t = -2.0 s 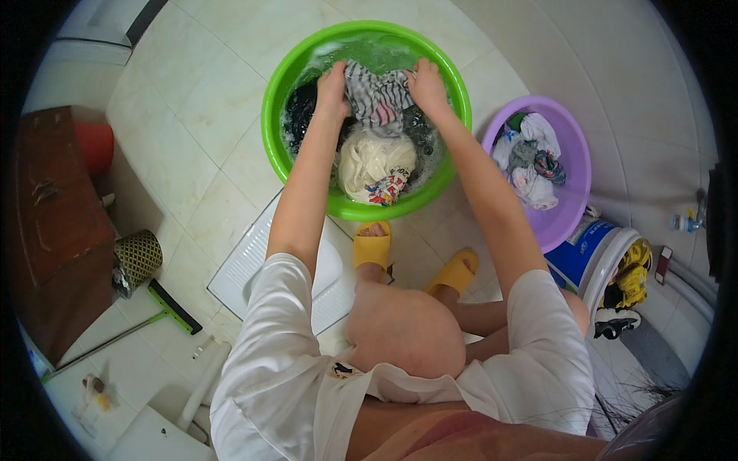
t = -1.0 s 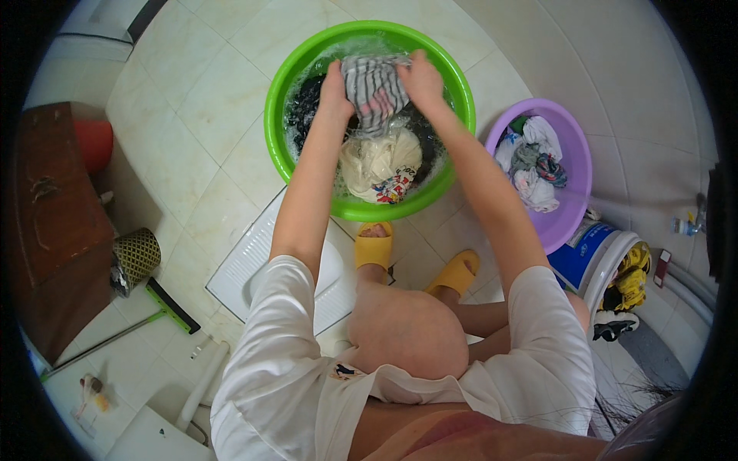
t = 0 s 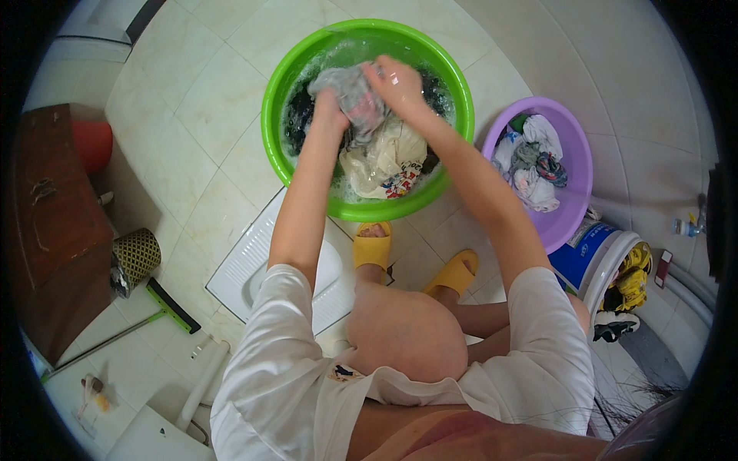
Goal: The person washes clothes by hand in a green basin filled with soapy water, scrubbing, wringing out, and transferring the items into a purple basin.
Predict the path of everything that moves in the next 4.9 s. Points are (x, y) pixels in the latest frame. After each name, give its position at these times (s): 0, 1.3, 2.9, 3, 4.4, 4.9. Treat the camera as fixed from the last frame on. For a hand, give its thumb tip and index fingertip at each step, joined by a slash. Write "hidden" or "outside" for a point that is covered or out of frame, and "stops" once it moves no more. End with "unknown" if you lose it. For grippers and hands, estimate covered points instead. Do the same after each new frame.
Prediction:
grey and white striped garment: (352, 97) (358, 93) (388, 139) (388, 137) (517, 168) (517, 168)
black T-shirt with colorful letters: hidden hidden (421, 98) (421, 98) (421, 98) (415, 117)
cream T-shirt with cartoon print: (384, 160) (384, 160) hidden hidden (386, 138) (370, 131)
left hand: (332, 70)/(353, 63) (330, 93)/(303, 82) (359, 116)/(399, 111) (360, 117)/(397, 110) (440, 172)/(427, 131) (348, 132)/(352, 111)
right hand: (364, 69)/(379, 70) (398, 79)/(400, 61) (402, 107)/(377, 104) (399, 110)/(373, 106) (465, 126)/(467, 106) (424, 151)/(424, 123)

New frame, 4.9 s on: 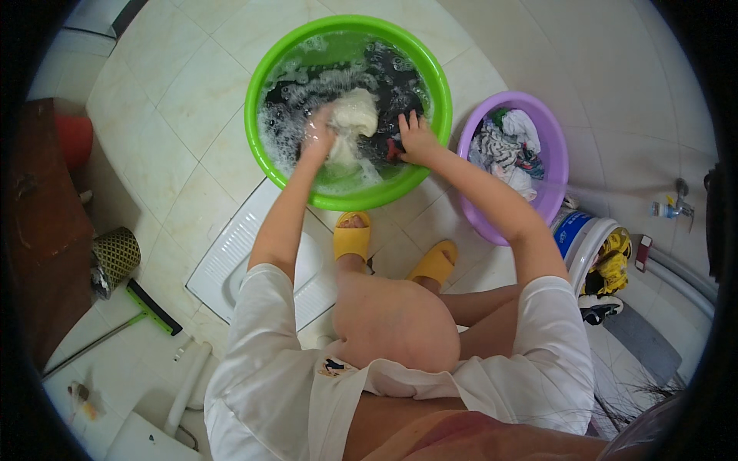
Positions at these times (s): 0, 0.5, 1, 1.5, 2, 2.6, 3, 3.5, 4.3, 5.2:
black T-shirt with colorful letters: (394, 109) (379, 113) (413, 83) (358, 126) (370, 121) (360, 117) (362, 115) (363, 117) (365, 148) outside
cream T-shirt with cartoon print: (349, 124) (306, 130) (321, 116) stops
left hand: (328, 125)/(332, 106) (287, 138)/(285, 118) (365, 140)/(365, 121) (323, 155)/(318, 150) (326, 148)/(321, 147) (295, 149)/(290, 137) (343, 156)/(340, 147) (351, 158)/(349, 148) (329, 141)/(326, 135) unknown
right hand: (402, 144)/(402, 117) (396, 84)/(396, 81) (428, 55)/(431, 40) (382, 122)/(386, 105) (413, 84)/(412, 88) (425, 75)/(425, 67) (382, 149)/(378, 139) (383, 141)/(382, 134) (410, 118)/(409, 117) outside

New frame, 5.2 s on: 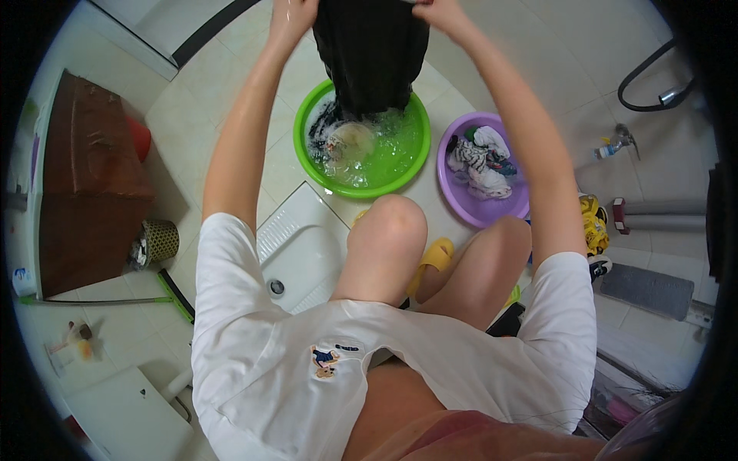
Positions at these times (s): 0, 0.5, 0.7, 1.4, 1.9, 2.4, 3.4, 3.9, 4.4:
black T-shirt with colorful letters: (369, 52) (373, 125) (376, 127) (385, 70) (383, 95) (374, 130) (395, 64) (380, 130) (382, 149)
left hand: outside (360, 160)/(363, 157) (363, 170)/(362, 170) outside (360, 59)/(355, 62) (376, 173)/(374, 165) outside (373, 164)/(373, 157) (381, 150)/(378, 134)
right hand: (418, 8)/(419, 5) (387, 153)/(386, 150) (378, 165)/(375, 156) (425, 13)/(426, 9) (407, 68)/(404, 63) (385, 172)/(384, 168) outside/(434, 3) (393, 155)/(393, 154) (376, 138)/(378, 138)

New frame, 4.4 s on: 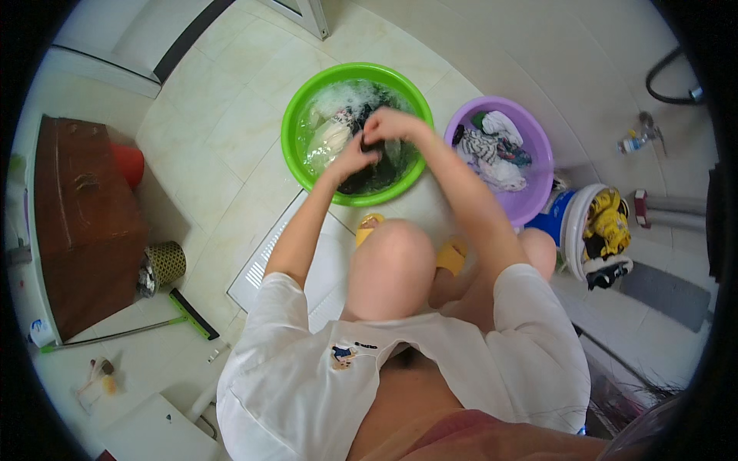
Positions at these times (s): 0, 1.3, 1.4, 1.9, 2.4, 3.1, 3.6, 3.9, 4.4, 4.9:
black T-shirt with colorful letters: (376, 152) (339, 96) (366, 102) (364, 98) (387, 95) (389, 122) (362, 95) (350, 98) (350, 138) (382, 112)
left hand: (374, 154)/(370, 135) (323, 110)/(339, 129) (342, 102)/(371, 106) (328, 89)/(373, 88) (369, 89)/(405, 75) (409, 142)/(381, 120) (335, 103)/(384, 92) (270, 107)/(364, 83) (357, 140)/(360, 144) (354, 116)/(378, 121)
right hand: (367, 142)/(369, 140) (373, 73)/(369, 55) (378, 88)/(366, 68) (393, 49)/(377, 59) (422, 70)/(384, 66) (376, 90)/(386, 91) (403, 57)/(378, 64) (409, 25)/(381, 25) (334, 97)/(339, 86) (394, 70)/(401, 67)

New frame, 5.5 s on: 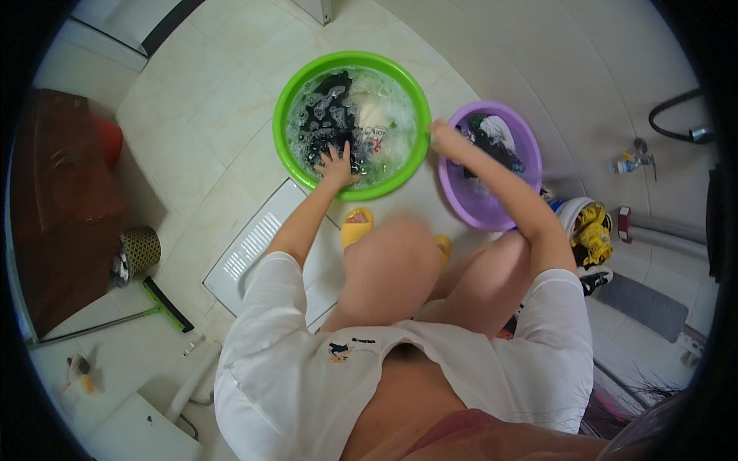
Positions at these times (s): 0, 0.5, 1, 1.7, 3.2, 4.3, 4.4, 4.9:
cream T-shirt with cartoon print: (372, 122) (381, 125) (382, 81) (368, 122) (347, 126) (361, 86) (363, 62) (349, 67)
left hand: (358, 178)/(346, 143) (364, 163)/(353, 146) (342, 164)/(340, 138) (369, 158)/(359, 136) (300, 121)/(295, 121) (315, 72)/(312, 67) (302, 25)/(308, 27) (289, 26)/(285, 7)
right hand: (434, 145)/(428, 133) (382, 148)/(385, 143) (408, 65)/(387, 56) (372, 152)/(373, 149) (394, 94)/(389, 97) (379, 22)/(378, 31) outside outside

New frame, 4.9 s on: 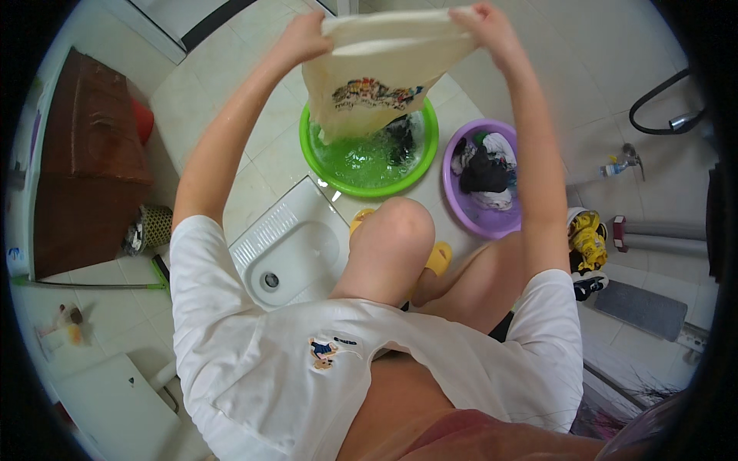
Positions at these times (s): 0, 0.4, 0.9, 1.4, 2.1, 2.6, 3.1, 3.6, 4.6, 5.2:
cream T-shirt with cartoon print: (375, 75) (371, 139) (365, 153) (376, 70) (361, 125) (355, 139) (371, 71) (367, 80) (362, 94) (344, 104)
left hand: (331, 38)/(330, 23) (345, 151)/(345, 149) (353, 166)/(353, 165) outside (344, 141)/(343, 140) (354, 172)/(352, 172) outside (326, 94)/(321, 96) (329, 58)/(324, 54) (342, 86)/(336, 84)
right hand: (465, 8)/(471, 17) (392, 142)/(388, 137) (375, 169)/(376, 169) outside (379, 148)/(379, 141) (366, 172)/(367, 169) outside (380, 95)/(382, 89) (369, 42)/(371, 43) (385, 82)/(385, 71)

